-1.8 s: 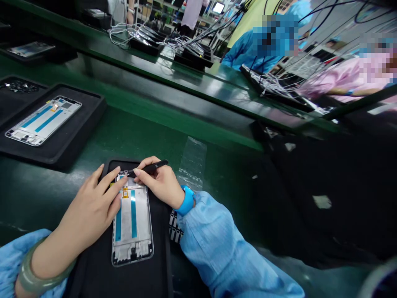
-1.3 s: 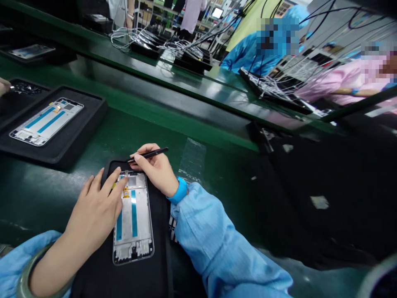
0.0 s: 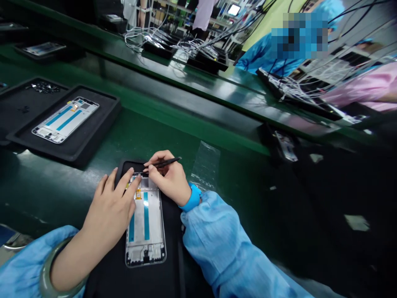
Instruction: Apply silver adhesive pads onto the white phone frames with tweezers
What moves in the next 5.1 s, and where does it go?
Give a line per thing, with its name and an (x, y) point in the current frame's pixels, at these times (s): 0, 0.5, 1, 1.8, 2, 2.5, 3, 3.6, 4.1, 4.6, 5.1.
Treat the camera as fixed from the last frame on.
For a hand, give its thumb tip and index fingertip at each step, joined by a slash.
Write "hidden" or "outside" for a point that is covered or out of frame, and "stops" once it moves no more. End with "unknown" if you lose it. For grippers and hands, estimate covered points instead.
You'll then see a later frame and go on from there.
black tweezers: (163, 164) (159, 165) (155, 166) (153, 169) (159, 162) (154, 166) (156, 162) (159, 158) (160, 159) (159, 161) (159, 162)
right hand: (148, 170)/(149, 163) (146, 168)/(148, 164) (143, 168)/(143, 167) (144, 169)/(143, 170) (145, 165)/(147, 164) (144, 167)/(144, 167) (143, 165)/(145, 164) (146, 160)/(148, 159) (145, 161)/(148, 158) (147, 164)/(146, 154) (147, 164)/(146, 159)

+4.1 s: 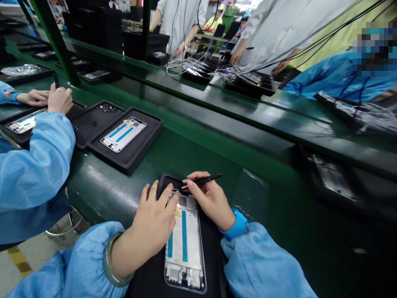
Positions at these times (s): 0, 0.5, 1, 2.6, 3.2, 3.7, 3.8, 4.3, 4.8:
black tweezers: (202, 181) (200, 184) (200, 184) hidden hidden hidden hidden hidden outside
black tray with white phone frame: (181, 250) (181, 250) (181, 250) (203, 154) (184, 117) stops
black tray with white phone frame: (332, 178) (332, 178) (332, 178) (332, 178) (304, 159) (290, 152) (281, 152) (181, 231) (175, 235)
left hand: (171, 209)/(178, 193) (166, 210)/(176, 195) (166, 211)/(177, 195) (151, 203)/(156, 189) (154, 209)/(157, 194) (153, 206)/(158, 192) (152, 205)/(158, 192) (153, 202)/(154, 181) (151, 213)/(163, 195)
right hand: (187, 180)/(187, 178) (188, 183)/(187, 174) (187, 184)/(187, 179) (238, 154)/(242, 156) (293, 172)/(304, 170) (277, 169)/(276, 162) (265, 168)/(263, 160) (180, 271)/(172, 254) outside

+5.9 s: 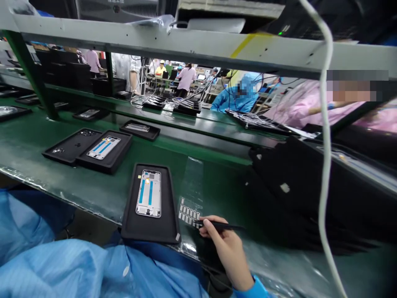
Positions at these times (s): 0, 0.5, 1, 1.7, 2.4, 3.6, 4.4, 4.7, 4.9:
black tweezers: (220, 226) (218, 220) (209, 205) (199, 188) (195, 179) (199, 190) stops
right hand: (204, 219)/(203, 219) (201, 209)/(203, 211) unknown

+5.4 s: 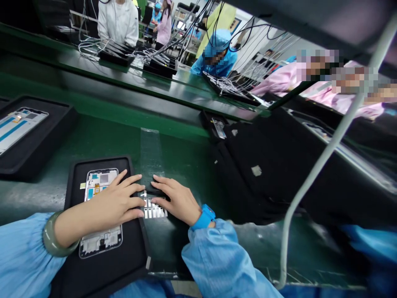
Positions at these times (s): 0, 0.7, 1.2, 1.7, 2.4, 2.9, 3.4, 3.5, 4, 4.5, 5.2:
black tweezers: (155, 194) (162, 193) (188, 181) (175, 184) (196, 170) (171, 172) (122, 161) (119, 153) (115, 152) stops
clear sheet of silver adhesive pads: (152, 182) (152, 180) (153, 182) (150, 182) (131, 150) stops
small silver adhesive pad: hidden hidden hidden (149, 196) (185, 164) (141, 176) (97, 177) (95, 164) (96, 167) (98, 170) (98, 171)
left hand: (142, 213)/(147, 205) (144, 192)/(148, 190) (143, 191)/(146, 192) (144, 193)/(149, 195) (153, 226)/(166, 199) (139, 184)/(142, 184) (95, 176)/(93, 190) (85, 171)/(87, 178) (86, 188)/(90, 181) (84, 188)/(96, 183) (86, 189)/(96, 183)
right hand: (153, 198)/(151, 184) (153, 193)/(151, 189) (183, 173)/(174, 178) (161, 176)/(163, 186) (203, 159)/(195, 167) (159, 167)/(161, 164) (104, 161)/(109, 159) (102, 153)/(108, 151) (98, 154)/(104, 152) (99, 158)/(104, 155) (99, 160)/(103, 157)

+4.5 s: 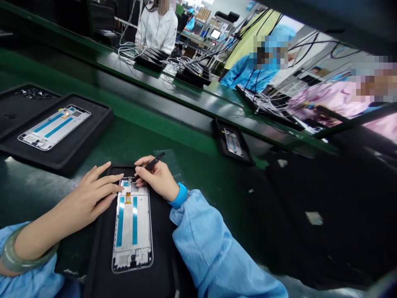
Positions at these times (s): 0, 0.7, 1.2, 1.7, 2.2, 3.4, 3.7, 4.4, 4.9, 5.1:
black tweezers: (150, 166) (148, 167) (147, 167) (154, 164) (149, 168) (147, 168) (147, 168) (143, 167) (143, 167) (139, 171)
left hand: (113, 195)/(123, 191) (114, 196)/(123, 191) (123, 197)/(130, 186) (127, 198)/(129, 186) (127, 198)/(129, 185) (127, 198)/(129, 184) stops
right hand: (133, 169)/(136, 165) (132, 170)/(135, 166) (132, 170)/(131, 167) (138, 165)/(140, 160) (135, 170)/(135, 162) (133, 171)/(132, 164) (132, 171)/(131, 163) (131, 170)/(128, 162) (133, 170)/(129, 162) (128, 172)/(124, 165)

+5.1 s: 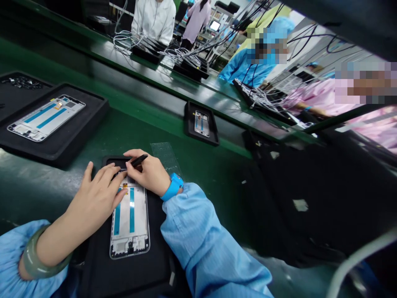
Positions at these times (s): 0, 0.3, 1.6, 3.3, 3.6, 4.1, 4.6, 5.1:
black tweezers: (136, 162) (144, 152) hidden hidden hidden hidden hidden hidden
black tray with white phone frame: (201, 123) (201, 123) (196, 116) (117, 184) (121, 178) stops
clear sheet of silver adhesive pads: (166, 160) (166, 160) (166, 160) (189, 185) (182, 182) (173, 194) (163, 199) (165, 203)
left hand: (124, 188)/(125, 173) (124, 187)/(127, 174) (107, 174)/(99, 150) (114, 161)/(109, 138) (148, 200)/(159, 177) (162, 191)/(157, 169) (156, 183)/(148, 184) (162, 194)/(154, 185)
right hand: (125, 164)/(121, 156) (142, 155)/(133, 150) (188, 127)/(190, 124) (181, 211)/(183, 182) (182, 202)/(179, 188) (168, 187)/(169, 177) (163, 197)/(162, 179) (167, 195)/(165, 193)

